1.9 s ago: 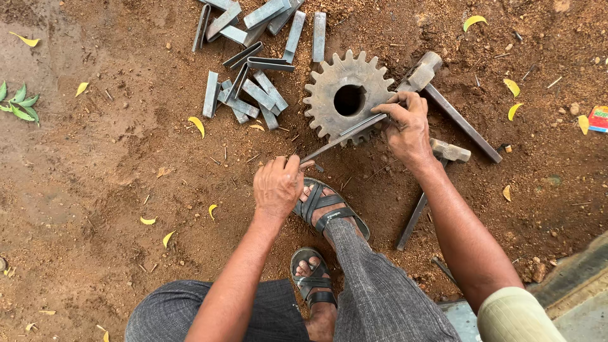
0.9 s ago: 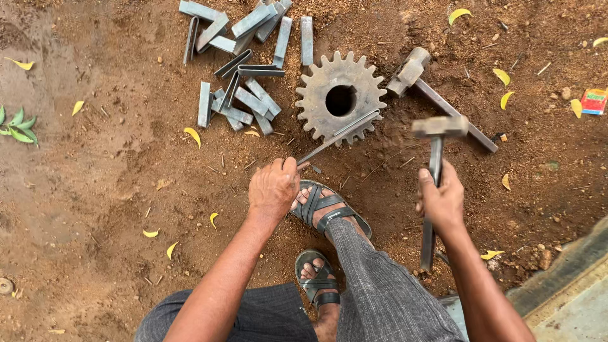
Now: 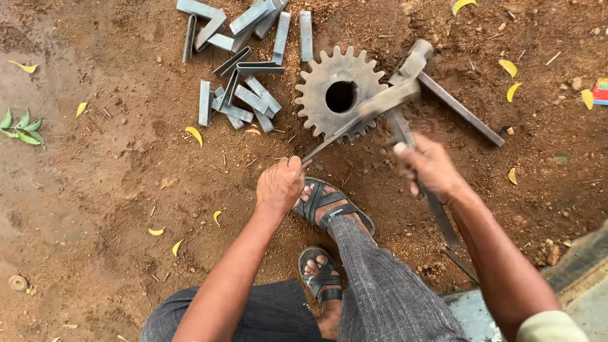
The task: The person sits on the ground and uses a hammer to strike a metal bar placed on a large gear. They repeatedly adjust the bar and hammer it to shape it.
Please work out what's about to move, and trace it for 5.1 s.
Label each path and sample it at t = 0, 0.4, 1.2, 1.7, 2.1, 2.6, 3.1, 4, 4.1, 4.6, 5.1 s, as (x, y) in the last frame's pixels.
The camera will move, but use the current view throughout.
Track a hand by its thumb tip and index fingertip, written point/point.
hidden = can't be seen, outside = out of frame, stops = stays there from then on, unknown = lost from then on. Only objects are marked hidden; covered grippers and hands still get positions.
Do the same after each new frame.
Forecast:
long flat steel bar: (325, 144) (327, 144) (331, 141) (332, 143) (336, 140) (339, 141) (339, 142) (339, 154) (341, 157) (341, 148) (337, 151)
smaller steel-handled hammer: (407, 143) (407, 135) (407, 139) (393, 143) (401, 130) (406, 131) (413, 145) (412, 154) stops
folded U-shaped steel strip: (354, 122) (360, 120) (350, 109) (350, 118) (355, 111) (358, 113) (360, 116) (352, 122) (351, 126) (346, 120) (342, 126)
left hand: (295, 169)/(292, 170) (296, 162)/(295, 171) (317, 158)/(310, 185) (320, 160)/(312, 182) (323, 160)/(320, 184) (324, 175)/(314, 179) (322, 178)/(313, 180) (320, 182)/(321, 197) (324, 183)/(320, 205) (324, 177)/(322, 195) (321, 182)/(322, 202)
right hand: (397, 147)/(391, 147) (399, 141)/(393, 135) (399, 152)/(406, 139) (380, 142)/(390, 135) (393, 140)/(399, 142) (398, 143)/(406, 144) (407, 153)/(412, 158) (368, 131)/(371, 122) (364, 133)/(370, 122) (361, 128)/(374, 121) (352, 130)/(372, 126)

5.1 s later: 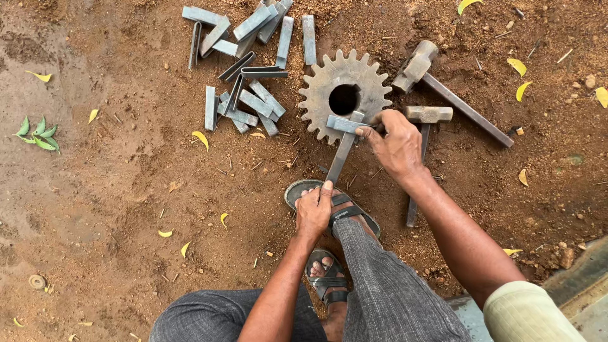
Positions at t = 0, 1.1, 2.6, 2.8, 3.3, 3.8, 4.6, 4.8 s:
smaller steel-handled hammer: (422, 150) (417, 144) (408, 172) (408, 172) (408, 172) (409, 160) (393, 161) (443, 126)
folded U-shaped steel strip: (347, 125) (347, 122) (355, 127) (358, 129) (361, 128) (369, 118) (378, 113) (369, 123)
left hand: (328, 183)/(330, 202) (330, 180)/(331, 198) (329, 188)/(330, 197) (311, 179)/(298, 192) (305, 181)/(298, 180) (315, 176)/(308, 168) (317, 179)/(310, 176) (319, 179)/(311, 178)
right hand: (356, 130)/(377, 125) (412, 147)/(419, 124) (374, 132)/(373, 124) (372, 121)/(369, 116) (379, 119)/(374, 109) (403, 171)/(414, 165) (383, 165)/(385, 145) (432, 129)/(427, 120)

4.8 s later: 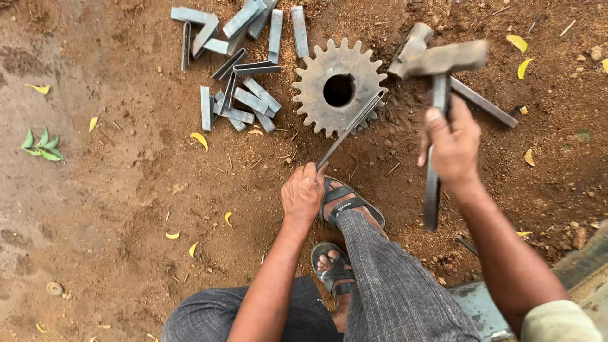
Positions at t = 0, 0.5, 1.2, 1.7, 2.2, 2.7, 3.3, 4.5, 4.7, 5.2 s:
smaller steel-handled hammer: (440, 106) (414, 127) (404, 138) (391, 142) (399, 155) (403, 154) (404, 169) (391, 142) (378, 127) (407, 156)
folded U-shaped steel strip: (368, 109) (360, 111) (356, 111) (349, 121) (360, 109) (360, 107) (361, 106) (351, 102) (349, 114) (362, 101)
left hand: (320, 169)/(312, 170) (318, 170)/(309, 166) (313, 170)/(309, 158) (318, 174)/(311, 162) (321, 176)/(314, 161) (321, 175)/(315, 161) (324, 173)/(317, 165) (330, 160)/(332, 184) (331, 159)/(328, 181) (334, 164)/(330, 180)
right hand: (431, 110)/(425, 101) (405, 125)/(399, 120) (395, 144)/(405, 120) (384, 153)/(393, 150) (391, 164)/(394, 154) (390, 154)/(385, 158) (399, 170)/(406, 179) (383, 148)/(393, 153) (379, 136)/(386, 135) (402, 156)/(409, 165)

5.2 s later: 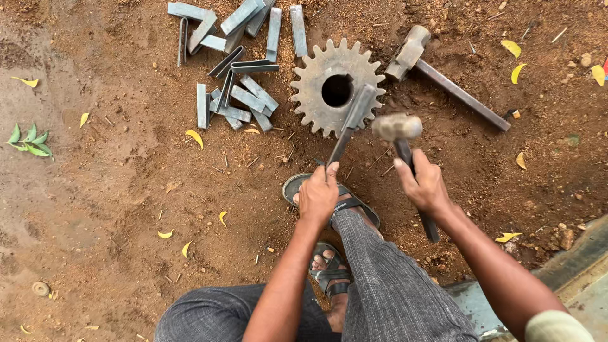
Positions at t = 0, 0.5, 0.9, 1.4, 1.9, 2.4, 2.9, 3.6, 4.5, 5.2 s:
long flat steel bar: (345, 137) (347, 139) (346, 142) (347, 142) (350, 138) (337, 166) (319, 133) (337, 131) (344, 135) (343, 140)
smaller steel-handled hammer: (407, 160) (410, 172) (404, 174) stops
folded U-shaped steel strip: (255, 66) (255, 66) (255, 66) (255, 66) (255, 66) (239, 69) (352, 62) (360, 87) (355, 94) (349, 104)
left hand: (332, 168)/(328, 184) (333, 176)/(326, 180) (331, 180)/(324, 180) (332, 182)/(325, 181) (330, 180)/(323, 183) (332, 186)/(326, 193) (316, 171)/(322, 184) (325, 169)/(331, 186) (326, 174)/(329, 191) (324, 177)/(331, 184)
right hand: (399, 161)/(406, 170) (418, 162)/(420, 161) (373, 128)/(365, 96) (384, 118)/(350, 99) (491, 6)/(483, 8) (267, 78)/(264, 69) (367, 70)/(370, 61) (376, 103)/(379, 88) (370, 111)/(374, 94) (370, 115)/(370, 98)

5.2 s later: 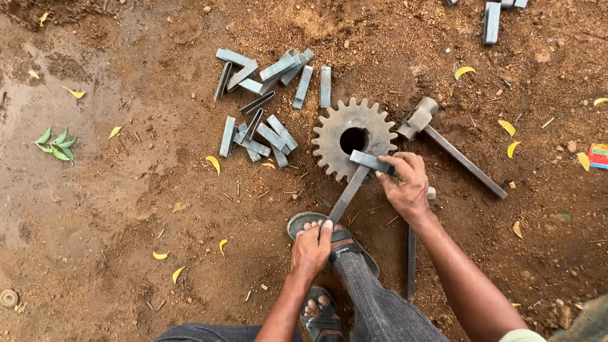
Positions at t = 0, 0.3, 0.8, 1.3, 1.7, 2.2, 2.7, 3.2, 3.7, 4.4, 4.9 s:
long flat steel bar: (350, 192) (339, 181) (339, 176) (340, 179) (338, 178) (338, 176) (336, 180) (335, 178) stops
smaller steel-handled hammer: (412, 234) (412, 234) (412, 234) (421, 234) (432, 285) (345, 237) (327, 236) (337, 215) (352, 214) (352, 207) (342, 203)
folded U-shaped steel strip: (371, 162) (357, 169) (359, 168) (360, 171) (355, 174) (355, 172) (351, 174) (349, 174) (352, 176) (349, 173) (344, 173)
left hand: (327, 223)/(330, 232) (325, 211)/(329, 232) (323, 206)/(323, 224) (322, 206)/(322, 225) (320, 206)/(322, 226) (320, 203)/(318, 221) (319, 201)/(321, 221) (319, 202)/(318, 212) stops
right hand: (379, 175)/(382, 159) (365, 184)/(368, 169) (405, 209)/(435, 199) (416, 230)/(422, 220) (411, 216)/(416, 193) (393, 205)/(405, 176) (369, 198)/(362, 168) (372, 204)/(370, 170) (378, 200)/(377, 167) (374, 196)/(374, 168) (365, 199)/(361, 170)

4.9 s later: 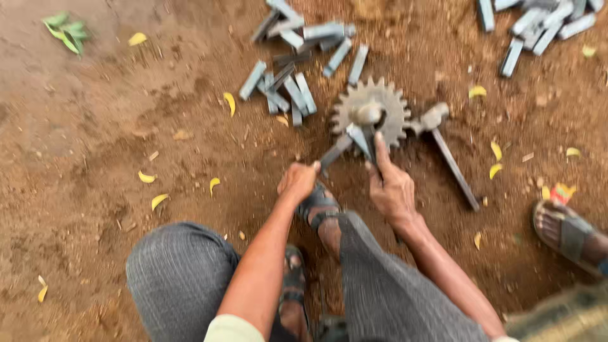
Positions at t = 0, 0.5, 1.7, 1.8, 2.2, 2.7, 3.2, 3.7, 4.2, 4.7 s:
long flat steel bar: (340, 146) (342, 144) (343, 142) (343, 141) (344, 143) (350, 147) (351, 146) (359, 149) (363, 171) (363, 172)
smaller steel-handled hammer: (372, 147) (371, 167) (403, 180) (384, 174) (397, 176) (393, 172) (403, 169) (410, 190) stops
folded U-shaped steel strip: (359, 140) (356, 132) (364, 138) (360, 133) (364, 138) (364, 139) (365, 138) (376, 141) (381, 175) (392, 182)
left hand: (318, 164)/(310, 176) (320, 161)/(310, 175) (320, 162)/(313, 178) (320, 162)/(314, 181) (321, 163)/(314, 182) (330, 170)/(323, 190) (330, 169)/(325, 189) (336, 163)/(322, 181) (337, 174)/(321, 186) (325, 176)/(318, 183)
right hand: (370, 167)/(381, 135) (367, 179)/(381, 150) (384, 193)/(411, 174) (378, 191)/(401, 169) (386, 189)/(409, 166) (382, 187)/(404, 162) (389, 183)/(408, 161) (408, 183)/(420, 168) (388, 168)/(381, 164) (394, 171)/(387, 169)

